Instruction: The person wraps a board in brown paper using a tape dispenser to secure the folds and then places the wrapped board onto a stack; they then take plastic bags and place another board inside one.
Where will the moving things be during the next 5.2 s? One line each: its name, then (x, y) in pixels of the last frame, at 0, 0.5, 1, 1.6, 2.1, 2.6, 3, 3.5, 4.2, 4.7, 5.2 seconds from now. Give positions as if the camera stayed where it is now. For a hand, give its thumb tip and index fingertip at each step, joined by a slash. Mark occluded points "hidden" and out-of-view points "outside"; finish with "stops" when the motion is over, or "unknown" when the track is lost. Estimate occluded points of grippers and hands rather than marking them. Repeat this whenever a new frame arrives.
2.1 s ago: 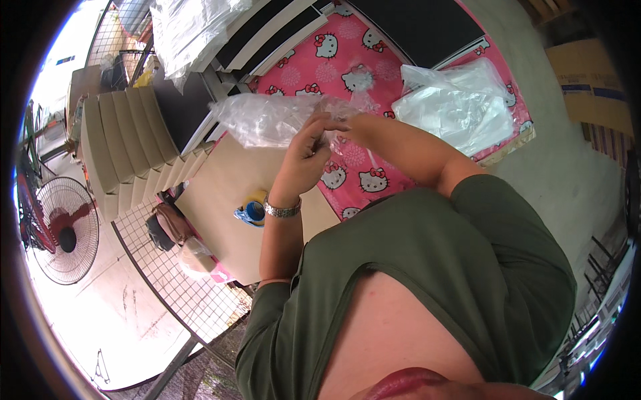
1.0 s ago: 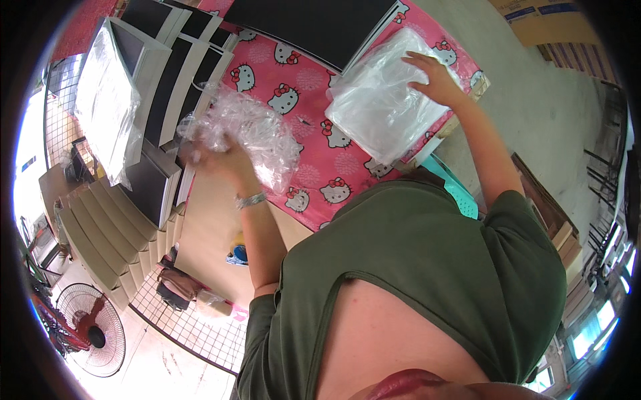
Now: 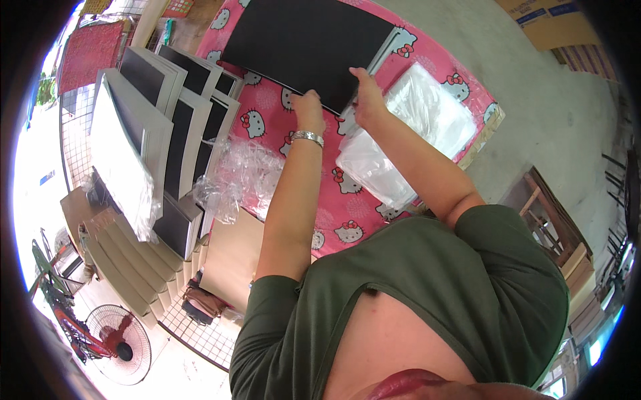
stack of flat plastic bags: (409, 135) (409, 135) (406, 134) (396, 130) (398, 130) (398, 131) (385, 122) (370, 111) stops
stack of black boards: (309, 48) (267, 17) (258, 30) stops
left hand: (316, 91)/(309, 85) (270, 70)/(266, 76) (386, 149)/(379, 132) (405, 183)/(403, 166) (399, 178)/(401, 165) (390, 158)/(389, 152) (315, 86)/(316, 85) (389, 181)/(398, 155) (372, 144)/(373, 141) (333, 100)/(316, 81) (372, 122)/(370, 121)
right hand: (351, 69)/(355, 70) (286, 33)/(311, 40) (455, 66)/(451, 60) (459, 137)/(458, 124) (451, 152)/(460, 129) (448, 162)/(445, 148) (448, 167)/(437, 151) (447, 165)/(436, 149) (446, 168)/(434, 153) (448, 169)/(437, 154) (448, 170)/(431, 155)

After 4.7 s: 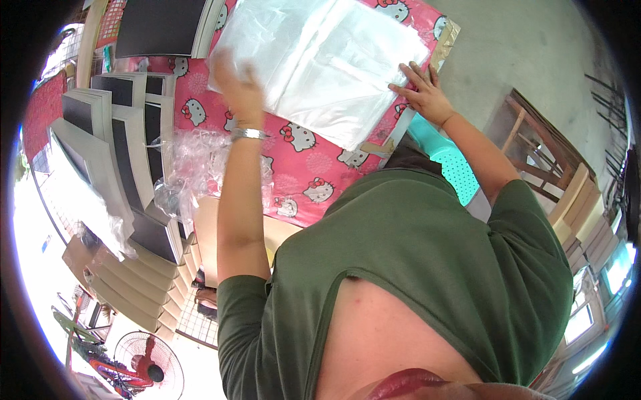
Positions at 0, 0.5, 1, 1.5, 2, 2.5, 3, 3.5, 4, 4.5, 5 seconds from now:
left hand: (253, 62)/(229, 50) (306, 70)/(305, 70) (347, 123)/(352, 91) (292, 82)/(294, 74) (314, 78)/(306, 53) (298, 64)/(274, 46) (337, 106)/(349, 86) (231, 64)/(249, 56) (326, 80)/(322, 69) (212, 84)/(213, 83) (309, 66)/(288, 45)

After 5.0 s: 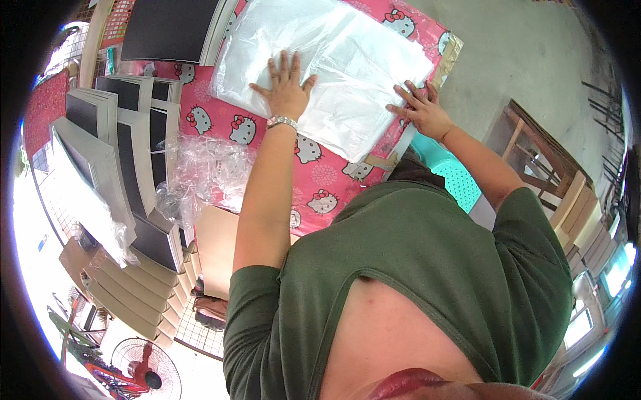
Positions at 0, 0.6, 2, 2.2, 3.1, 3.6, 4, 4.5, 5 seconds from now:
left hand: (317, 78)/(297, 56) (344, 117)/(349, 102) (238, 58)/(253, 54) (223, 62)/(234, 58) (329, 120)/(333, 111) (335, 122)/(331, 102) (320, 137)/(321, 124) (332, 100)/(302, 73) (339, 109)/(304, 79)
right hand: (414, 115)/(389, 106) (409, 114)/(388, 103) (412, 115)/(390, 100) (412, 115)/(389, 100) (343, 76)/(334, 66) (344, 81)/(342, 73) (350, 136)/(333, 121) (312, 86)/(299, 67) (340, 31)/(336, 8)

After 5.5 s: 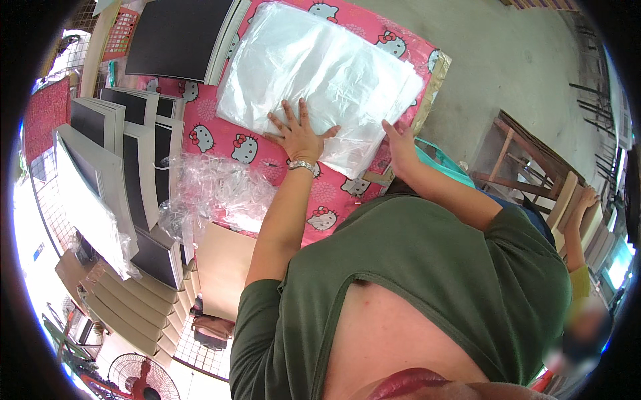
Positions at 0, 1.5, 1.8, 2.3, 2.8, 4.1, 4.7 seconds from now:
right hand: (384, 121)/(387, 120) (376, 152)/(353, 115) (376, 153)/(354, 115) (373, 141)/(356, 113) (270, 67)/(263, 63) (380, 138)/(375, 138) (345, 99)/(333, 70)

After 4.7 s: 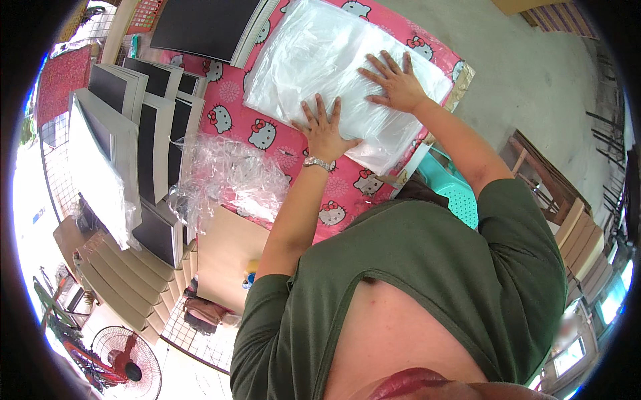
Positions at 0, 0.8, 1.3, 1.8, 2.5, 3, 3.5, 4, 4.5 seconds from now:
stack of black boards: (207, 25) (207, 25) (207, 25) (207, 25) (199, 52) (190, 53) (222, 65) (226, 59) (231, 59)
left hand: (359, 142)/(338, 98) (359, 144)/(339, 100) (353, 127)/(329, 97) (334, 104)/(297, 86) unknown
right hand: (369, 98)/(360, 68) (330, 77)/(313, 58) (328, 91)/(314, 76) (330, 91)/(315, 77) (232, 18)/(234, 28) (230, 27)/(257, 29) (286, 69)/(292, 74) (290, 67)/(295, 74) (295, 68)/(297, 72)

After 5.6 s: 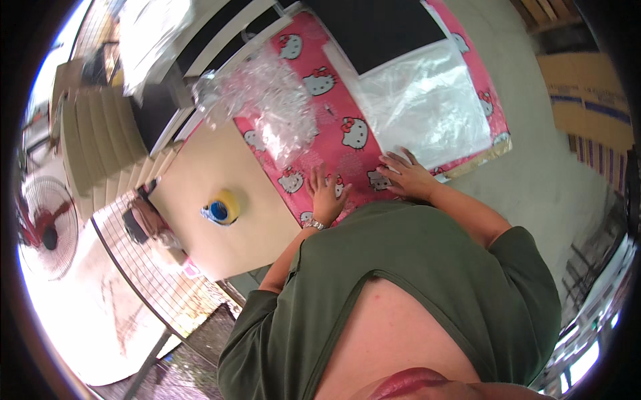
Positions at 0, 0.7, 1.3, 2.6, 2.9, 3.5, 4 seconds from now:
crumpled clear plastic wrap: (262, 103) (336, 40) (305, 20) (288, 67) (282, 73) (276, 67) (287, 61)
left hand: (348, 185)/(333, 166) (303, 72)/(293, 53) (263, 86)/(253, 79) (272, 77)/(274, 73) (275, 81)/(271, 74) (261, 61)/(261, 63) (280, 82)/(257, 47)
right hand: (391, 187)/(381, 167) (302, 105)/(316, 72) outside (284, 86)/(280, 78) (281, 92)/(280, 81) (326, 84)/(328, 80) (279, 62)/(278, 59)

